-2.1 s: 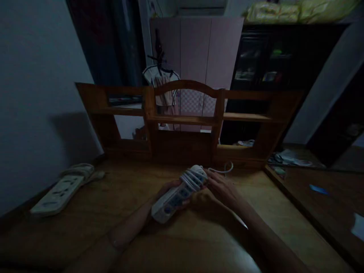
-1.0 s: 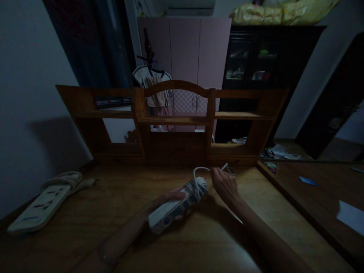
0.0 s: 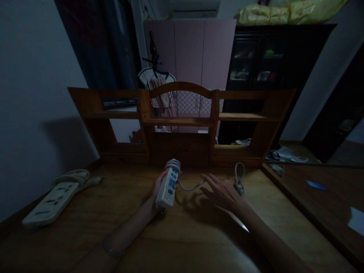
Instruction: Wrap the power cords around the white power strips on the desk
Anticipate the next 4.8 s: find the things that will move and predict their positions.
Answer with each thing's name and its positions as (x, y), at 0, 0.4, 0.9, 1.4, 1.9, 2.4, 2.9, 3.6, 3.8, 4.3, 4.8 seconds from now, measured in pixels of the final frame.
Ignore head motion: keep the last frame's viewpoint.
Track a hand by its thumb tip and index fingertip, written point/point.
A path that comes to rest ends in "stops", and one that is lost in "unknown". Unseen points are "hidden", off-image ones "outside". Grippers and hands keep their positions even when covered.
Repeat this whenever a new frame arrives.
white power strip with blue sockets and grey cord: (169, 186) (169, 186) (183, 205) (171, 187) (180, 197) (184, 208) (174, 188) (176, 190) (179, 193) (179, 198) (179, 200)
left hand: (170, 170)/(176, 169) (171, 170)/(181, 170) (193, 194)/(200, 184) (174, 172)/(182, 174) (184, 184)/(194, 186) (193, 200)/(201, 191) (176, 172)/(183, 177) (179, 174)/(186, 180) (183, 179)/(191, 184) (185, 186)/(194, 187) (186, 181)/(195, 195)
right hand: (204, 189)/(202, 176) (208, 190)/(202, 188) (227, 174)/(223, 171) (223, 175)/(217, 164) (215, 182)/(203, 168) (216, 178)/(214, 178) (221, 175)/(221, 174) (210, 180)/(205, 167) (211, 184)/(201, 177) (214, 184)/(207, 181) (220, 172)/(219, 168)

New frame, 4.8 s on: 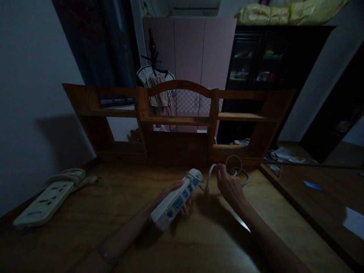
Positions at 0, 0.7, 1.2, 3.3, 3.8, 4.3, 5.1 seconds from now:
white power strip with blue sockets and grey cord: (177, 200) (175, 197) (174, 193) (191, 196) (195, 199) (193, 196) (195, 199)
left hand: (184, 181)/(193, 195) (179, 177)/(189, 192) (176, 174)/(186, 185) (191, 211)/(188, 180) (193, 216)/(192, 184) (191, 213)/(189, 180) (193, 214)/(190, 181)
right hand: (219, 173)/(218, 168) (205, 191)/(203, 190) (194, 206)/(197, 205) (205, 192)/(197, 188) (202, 193)/(199, 192) (202, 194)/(201, 195) unknown

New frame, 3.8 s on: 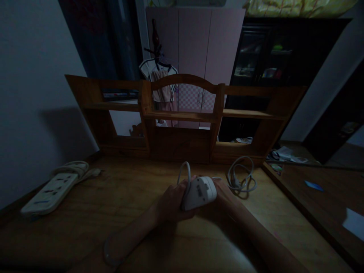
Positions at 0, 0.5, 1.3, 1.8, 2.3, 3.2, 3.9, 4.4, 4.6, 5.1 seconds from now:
white power strip with blue sockets and grey cord: (197, 194) (195, 192) (197, 195) (197, 195) (197, 196) (203, 210) (202, 200) (201, 199) (200, 198) (181, 179)
left hand: (195, 210)/(195, 179) (193, 208)/(192, 176) (195, 209)/(193, 177) (195, 209)/(194, 177) (194, 209)/(193, 178) (198, 226)/(200, 190) (197, 213)/(198, 183) (197, 212)/(197, 183) (197, 211)/(196, 182) (188, 182)/(178, 164)

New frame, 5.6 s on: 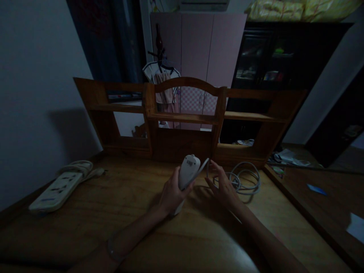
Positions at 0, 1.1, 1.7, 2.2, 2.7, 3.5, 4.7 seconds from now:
white power strip with blue sockets and grey cord: (186, 180) (196, 184) (194, 183) (203, 195) (210, 213) (195, 204) (190, 206)
left hand: (193, 182)/(184, 167) (200, 197)/(195, 170) (196, 191)/(193, 174) (202, 208)/(201, 188) (206, 221)/(205, 196) (200, 191)/(205, 192) (188, 186)/(202, 206)
right hand: (209, 179)/(213, 162) (214, 180)/(212, 166) (214, 179)/(216, 166) (223, 181)/(218, 174) (227, 175)/(222, 171) (229, 173)/(225, 170) unknown

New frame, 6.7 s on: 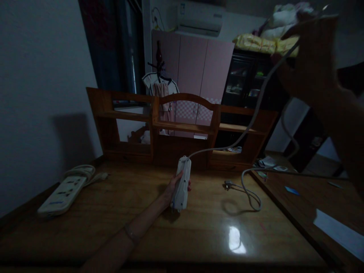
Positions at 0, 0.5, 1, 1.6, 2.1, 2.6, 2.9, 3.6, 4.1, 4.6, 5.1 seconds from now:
white power strip with blue sockets and grey cord: (182, 184) (184, 187) (185, 190) (188, 204) (194, 205) (193, 204) (190, 203) (183, 188) (181, 186) (180, 184) (180, 183)

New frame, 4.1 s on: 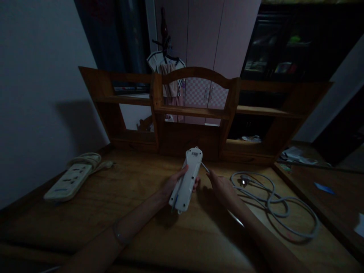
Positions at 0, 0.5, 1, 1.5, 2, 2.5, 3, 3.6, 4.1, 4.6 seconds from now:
white power strip with blue sockets and grey cord: (187, 180) (185, 178) (184, 177) (188, 180) (185, 184) (185, 179) (195, 171) (212, 192) (204, 184) (184, 178)
left hand: (188, 166)/(198, 176) (192, 168)/(189, 155) (190, 167)/(184, 153) (194, 173)/(187, 156) (194, 177)/(190, 159) (195, 173)/(187, 152) (201, 179)/(201, 158) (207, 203)/(218, 180) (205, 195)/(202, 167) (190, 169)/(188, 164)
right hand: (210, 180)/(207, 175) (207, 177)/(209, 180) (205, 182)/(207, 185) (213, 180)/(215, 182) (213, 181)/(215, 181) (215, 177)/(217, 178) (212, 185)/(207, 183) (219, 194)/(227, 184) (220, 174)/(214, 174) (216, 173)/(216, 173)

